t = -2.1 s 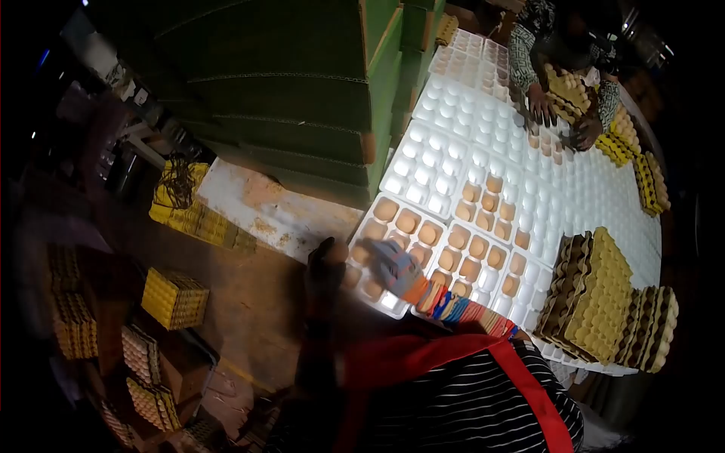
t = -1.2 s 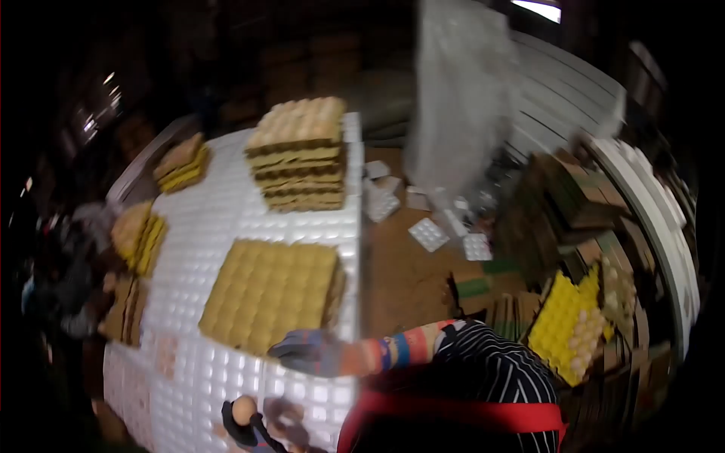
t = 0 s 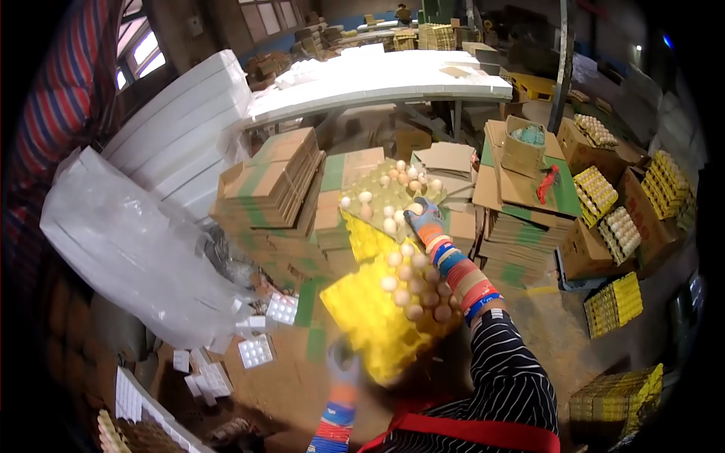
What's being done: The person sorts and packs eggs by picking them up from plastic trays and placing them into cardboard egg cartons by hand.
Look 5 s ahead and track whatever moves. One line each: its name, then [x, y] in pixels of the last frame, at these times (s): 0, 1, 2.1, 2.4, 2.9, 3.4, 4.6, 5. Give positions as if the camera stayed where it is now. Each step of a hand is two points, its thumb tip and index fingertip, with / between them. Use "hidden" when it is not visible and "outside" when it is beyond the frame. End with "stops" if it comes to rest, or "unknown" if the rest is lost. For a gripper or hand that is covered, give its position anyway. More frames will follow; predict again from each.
olive pulp tray with scattered eggs: [391, 197] [342, 171] hidden hidden hidden hidden hidden hidden
single brown egg: [416, 210] [378, 174] hidden hidden hidden hidden hidden hidden
left hand: [360, 351]/[347, 336] [331, 212]/[334, 209] unknown
right hand: [405, 212]/[415, 200] [385, 182]/[380, 165] unknown

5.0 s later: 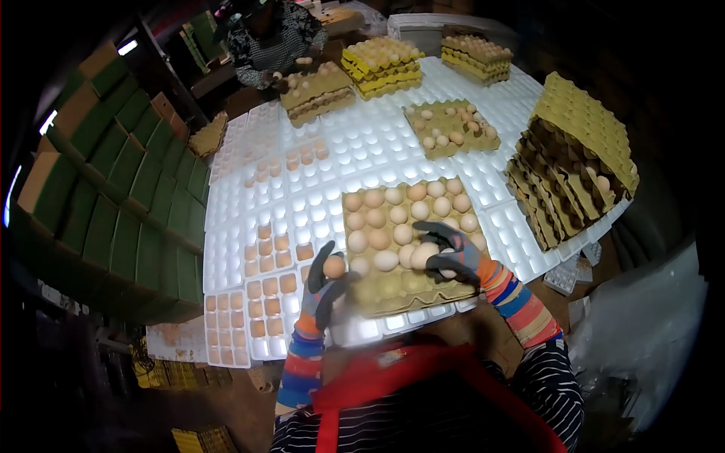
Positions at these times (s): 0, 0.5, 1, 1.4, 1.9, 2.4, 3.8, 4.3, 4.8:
handful of eggs: [334, 267] [295, 289] [211, 284] [215, 258] hidden hidden hidden hidden hidden
handful of eggs: [428, 257] [378, 251] [229, 273] [221, 244] hidden hidden hidden hidden hidden
handful of eggs: hidden hidden hidden hidden [339, 236] [316, 222] [232, 234] [245, 193] hidden
handful of eggs: hidden hidden hidden hidden [356, 219] [375, 214] [275, 218] hidden hidden
left hand: [360, 281]/[352, 254] [307, 294]/[289, 279] [218, 283]/[212, 274] [209, 249]/[208, 242] [260, 221]/[258, 207] [330, 226]/[319, 217] [243, 230]/[239, 220] [250, 192]/[246, 185] [362, 236]/[368, 214]
right hand: [422, 268]/[413, 241] [378, 266]/[376, 246] [231, 282]/[231, 268] [219, 241]/[216, 235] [345, 244]/[345, 221] [379, 226]/[372, 208] [271, 219]/[274, 207] [252, 199]/[248, 189] [429, 241]/[430, 224]

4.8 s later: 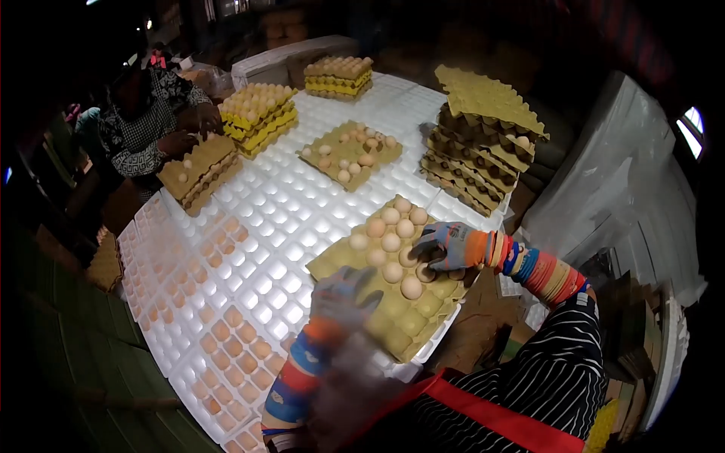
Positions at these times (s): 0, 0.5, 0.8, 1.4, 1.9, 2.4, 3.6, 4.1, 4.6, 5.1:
handful of eggs: hidden [399, 285] [393, 273] [355, 246] [211, 437] hidden hidden hidden hidden hidden
handful of eggs: [425, 270] [448, 246] [402, 257] [390, 241] [234, 380] [179, 391] hidden hidden hidden hidden
handful of eggs: hidden hidden hidden hidden hidden hidden hidden [442, 257] [446, 261] [438, 235]
handful of eggs: hidden hidden hidden hidden hidden hidden [446, 254] [455, 237] [465, 256] [434, 228]
left hand: [377, 296]/[368, 272] [411, 285]/[390, 269] [411, 272]/[400, 261] [372, 257]/[359, 247] [215, 433]/[206, 426] [187, 418]/[178, 414] [415, 297]/[404, 274] [457, 257]/[441, 247] [458, 245]/[447, 237] [450, 238]/[435, 222]
right hand: [431, 263]/[419, 249] [453, 256]/[433, 242] [412, 266]/[399, 255] [402, 253]/[384, 234] [245, 391]/[228, 370] [174, 394]/[169, 383] [449, 256]/[450, 239] [456, 243]/[454, 230] [475, 268]/[460, 255] [445, 237]/[431, 221]

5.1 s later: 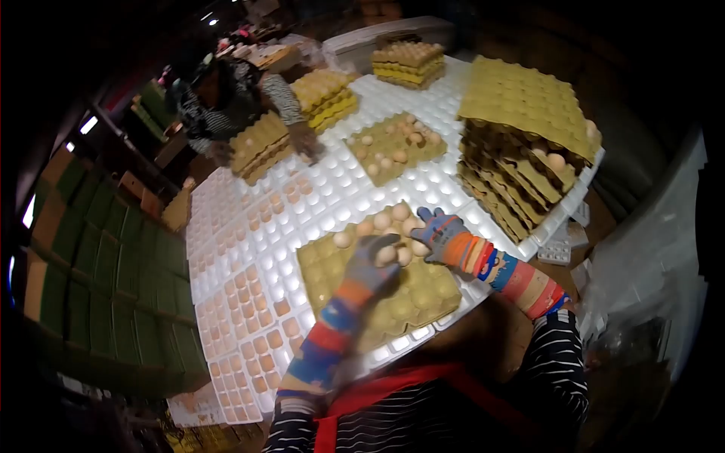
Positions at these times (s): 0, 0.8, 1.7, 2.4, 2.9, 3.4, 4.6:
handful of eggs: [393, 256] [195, 296] [193, 274] hidden hidden hidden hidden
handful of eggs: [420, 245] [238, 279] [198, 267] hidden hidden hidden hidden
handful of eggs: hidden hidden hidden hidden [327, 226] [373, 229] [220, 274]
handful of eggs: hidden hidden hidden [378, 231] [432, 211] [417, 195] [240, 253]
left hand: [402, 263]/[400, 242] [202, 298]/[191, 292] [195, 269]/[194, 266] [272, 266]/[268, 247] [340, 227]/[335, 220] [397, 244]/[386, 228] [226, 275]/[218, 267]
right hand: [429, 258]/[418, 237] [237, 291]/[237, 276] [199, 266]/[195, 262] [370, 231]/[368, 217] [419, 208]/[416, 202] [409, 194]/[399, 183] [241, 262]/[243, 247]

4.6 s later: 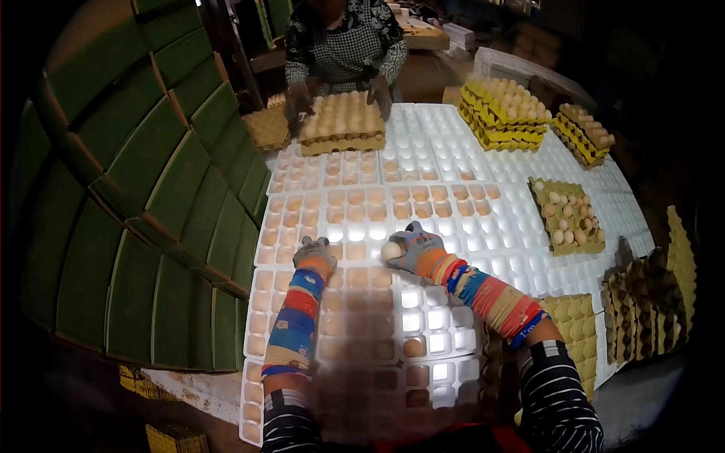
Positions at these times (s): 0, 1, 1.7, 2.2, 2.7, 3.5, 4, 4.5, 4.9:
empty yellowish pulp egg tray: [680, 258] [680, 258] [683, 271] [587, 355] [537, 342] [308, 308] stops
yellowish pulp egg tray: [566, 340] [566, 340] [548, 364] [553, 442] [526, 399] [326, 352] hidden hidden hidden
handful of eggs: hidden hidden hidden hidden hidden hidden hidden [478, 425] [506, 408]
handful of eggs: hidden hidden hidden hidden hidden hidden [531, 420] [559, 395] [553, 398]
left hand: [334, 257]/[323, 238] [393, 260]/[391, 238] [504, 388]/[493, 359] [561, 418]/[567, 369] [512, 393]/[497, 366] [331, 370]/[296, 370] [508, 440]/[518, 418] [490, 415]/[492, 411] [508, 413]/[510, 394]
right hand: [392, 265]/[396, 243] [483, 233]/[483, 209] [674, 335]/[682, 316] [628, 381]/[630, 380] [599, 345]/[588, 340] [572, 389]/[568, 368] [531, 422]/[536, 411] [547, 408]/[545, 397] [555, 407]/[550, 387]

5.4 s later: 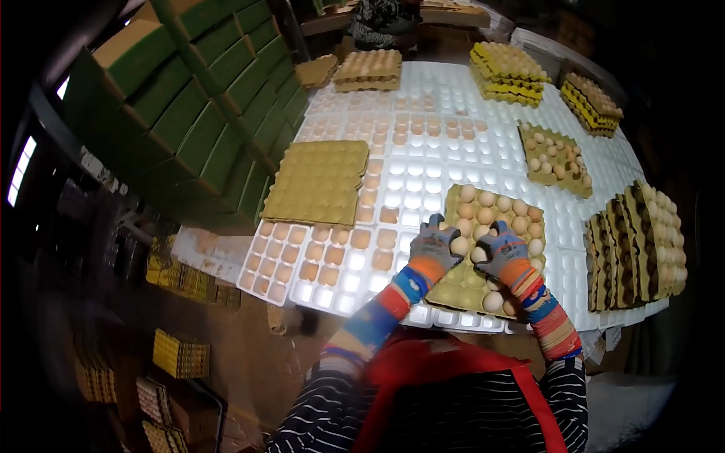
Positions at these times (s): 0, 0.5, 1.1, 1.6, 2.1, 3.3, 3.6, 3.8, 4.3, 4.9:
handful of eggs: [458, 245] [334, 273] [347, 280] hidden hidden hidden hidden hidden hidden hidden
handful of eggs: [481, 253] [378, 283] [378, 276] hidden hidden hidden hidden hidden hidden hidden
handful of eggs: hidden hidden hidden hidden [463, 227] [490, 221] [499, 233] [502, 239] [501, 240] [466, 224]
handful of eggs: hidden hidden hidden hidden [540, 221] [523, 224] [519, 221] [525, 225] [556, 235] [538, 254]
left hand: [453, 255]/[448, 233] [349, 275]/[344, 256] [348, 283]/[350, 272] [460, 245]/[469, 214] [476, 223]/[475, 210] [493, 249]/[503, 226] [502, 247]/[507, 244] [505, 252]/[505, 250] [501, 257]/[503, 252] [472, 230]/[473, 216]
right hand: [479, 263]/[484, 247] [381, 294]/[379, 278] [386, 272]/[380, 255] [532, 239]/[535, 228] [527, 224]/[534, 211] [517, 232]/[524, 216] [518, 230]/[518, 212] [524, 230]/[521, 216] [553, 223]/[544, 225] [535, 257]/[534, 243]

